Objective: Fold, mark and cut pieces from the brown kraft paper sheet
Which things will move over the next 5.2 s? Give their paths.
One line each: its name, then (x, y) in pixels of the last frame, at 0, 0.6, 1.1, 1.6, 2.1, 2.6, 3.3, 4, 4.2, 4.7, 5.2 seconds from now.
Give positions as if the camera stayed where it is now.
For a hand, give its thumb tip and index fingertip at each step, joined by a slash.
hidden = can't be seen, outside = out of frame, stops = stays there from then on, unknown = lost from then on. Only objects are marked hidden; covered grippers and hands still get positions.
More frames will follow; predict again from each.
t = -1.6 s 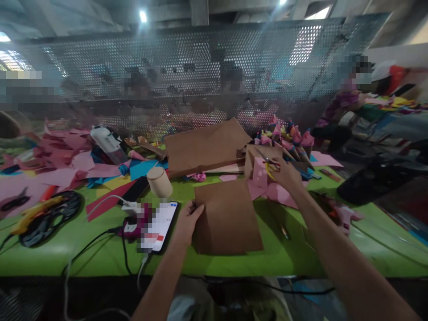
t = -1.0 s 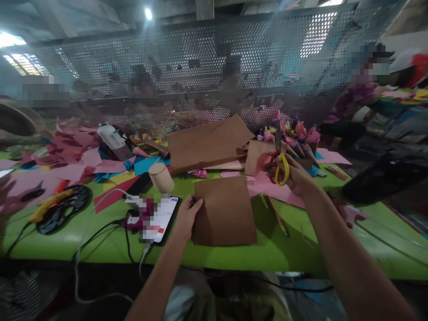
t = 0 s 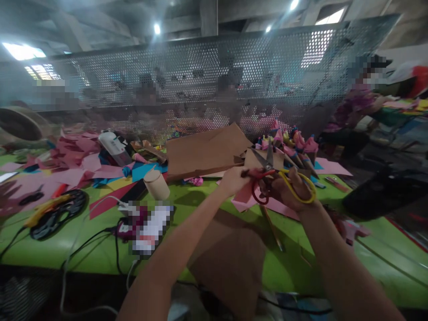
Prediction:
small brown kraft paper sheet: (229, 259) (229, 259) (229, 259) (233, 259) (231, 242) (229, 199) (216, 178) (224, 181) (227, 179) (230, 181) (230, 188)
red and yellow handled scissors: (276, 177) (281, 179) (279, 180) (278, 181) (273, 182) (261, 179) (255, 184) (254, 180) stops
small pink paper piece: (245, 190) (205, 195) (201, 201) hidden hidden hidden hidden hidden hidden hidden hidden
left hand: (249, 179)/(253, 179) (208, 185)/(211, 176) (221, 195)/(227, 192) (238, 206)/(238, 197) (225, 204)/(225, 204) (211, 172)/(210, 170) (202, 175)/(199, 176) (209, 178)/(207, 179) (212, 180)/(206, 169) (213, 188)/(216, 178) (214, 181)/(210, 183)
right hand: (286, 166)/(263, 181) (282, 164)/(261, 172) (280, 169)/(265, 173) (284, 168)/(263, 172) (264, 186)/(258, 174) (252, 187)/(254, 179) (261, 192)/(257, 182) (242, 183)/(247, 164) (246, 182)/(249, 172) (248, 183)/(246, 175) (247, 179)/(247, 179)

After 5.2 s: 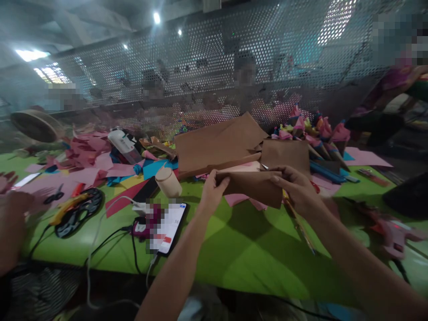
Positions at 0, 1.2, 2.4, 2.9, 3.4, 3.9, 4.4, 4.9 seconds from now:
small brown kraft paper sheet: (252, 186) (247, 197) (255, 217) (269, 205) (258, 175) (247, 193) (249, 206) (251, 224)
left hand: (229, 178)/(225, 179) (246, 185)/(240, 187) (258, 194)/(254, 202) (254, 204)/(252, 209) (248, 188)/(244, 191) (240, 178)/(239, 183) (239, 178)/(240, 183) (248, 195)/(252, 200)
right hand: (269, 175)/(268, 174) (264, 182)/(263, 173) (257, 185)/(257, 189) (273, 173)/(277, 176) (278, 168)/(274, 172) (252, 194)/(253, 194) (256, 186)/(253, 186) (252, 190)/(252, 189)

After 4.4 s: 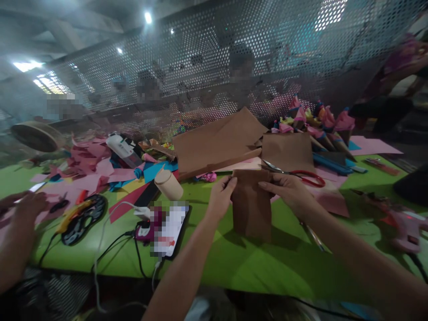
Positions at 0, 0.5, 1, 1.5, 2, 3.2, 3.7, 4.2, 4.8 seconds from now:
small brown kraft paper sheet: (251, 204) (254, 223) (272, 203) (266, 202) (265, 204) (255, 198) (238, 187) (237, 186) (245, 191)
red and yellow handled scissors: (294, 175) (294, 175) (294, 175) (294, 175) (294, 175) (294, 175) (297, 169) (300, 165) (289, 169)
left hand: (239, 177)/(241, 181) (250, 193)/(254, 198) (250, 200)/(250, 206) (246, 205)/(242, 206) (247, 191)/(247, 191) (247, 187)/(244, 190) (232, 179)/(229, 183) (231, 179)/(227, 179) (236, 177)/(232, 183)
right hand: (256, 184)/(254, 183) (252, 189)/(253, 186) (274, 169)/(281, 173) (273, 169)/(280, 173) (269, 172)/(275, 175) (269, 170)/(268, 174) unknown

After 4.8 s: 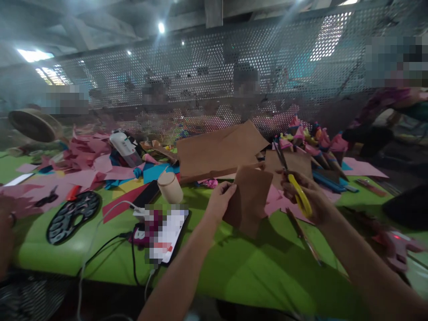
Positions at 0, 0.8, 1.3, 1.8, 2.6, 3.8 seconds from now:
small brown kraft paper sheet: (248, 200) (243, 205) (238, 201) (239, 201) (235, 202) (229, 202)
red and yellow handled scissors: (292, 181) (292, 185) (285, 189) (278, 194) (281, 196) hidden
left hand: (241, 184)/(236, 191) (239, 185)/(236, 188) (232, 182)/(231, 183) (233, 183)/(232, 188) (232, 182)/(231, 186) (226, 184)/(225, 189)
right hand: (283, 186)/(282, 174) (276, 186)/(275, 181) unknown

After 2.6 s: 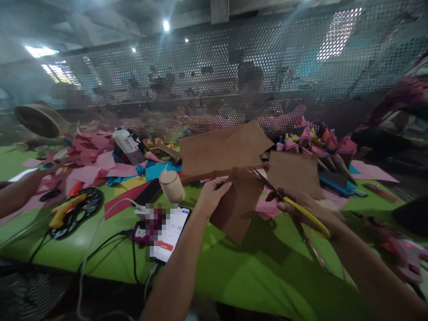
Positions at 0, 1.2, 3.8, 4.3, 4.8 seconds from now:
small brown kraft paper sheet: (238, 203) (232, 203) (235, 210) (237, 213) (237, 199)
red and yellow handled scissors: (286, 199) hidden (282, 208) (281, 209) (283, 195)
left hand: (235, 183)/(235, 187) (229, 184)/(228, 190) (235, 191)/(231, 196) (240, 194)/(234, 201) (233, 184)/(230, 187)

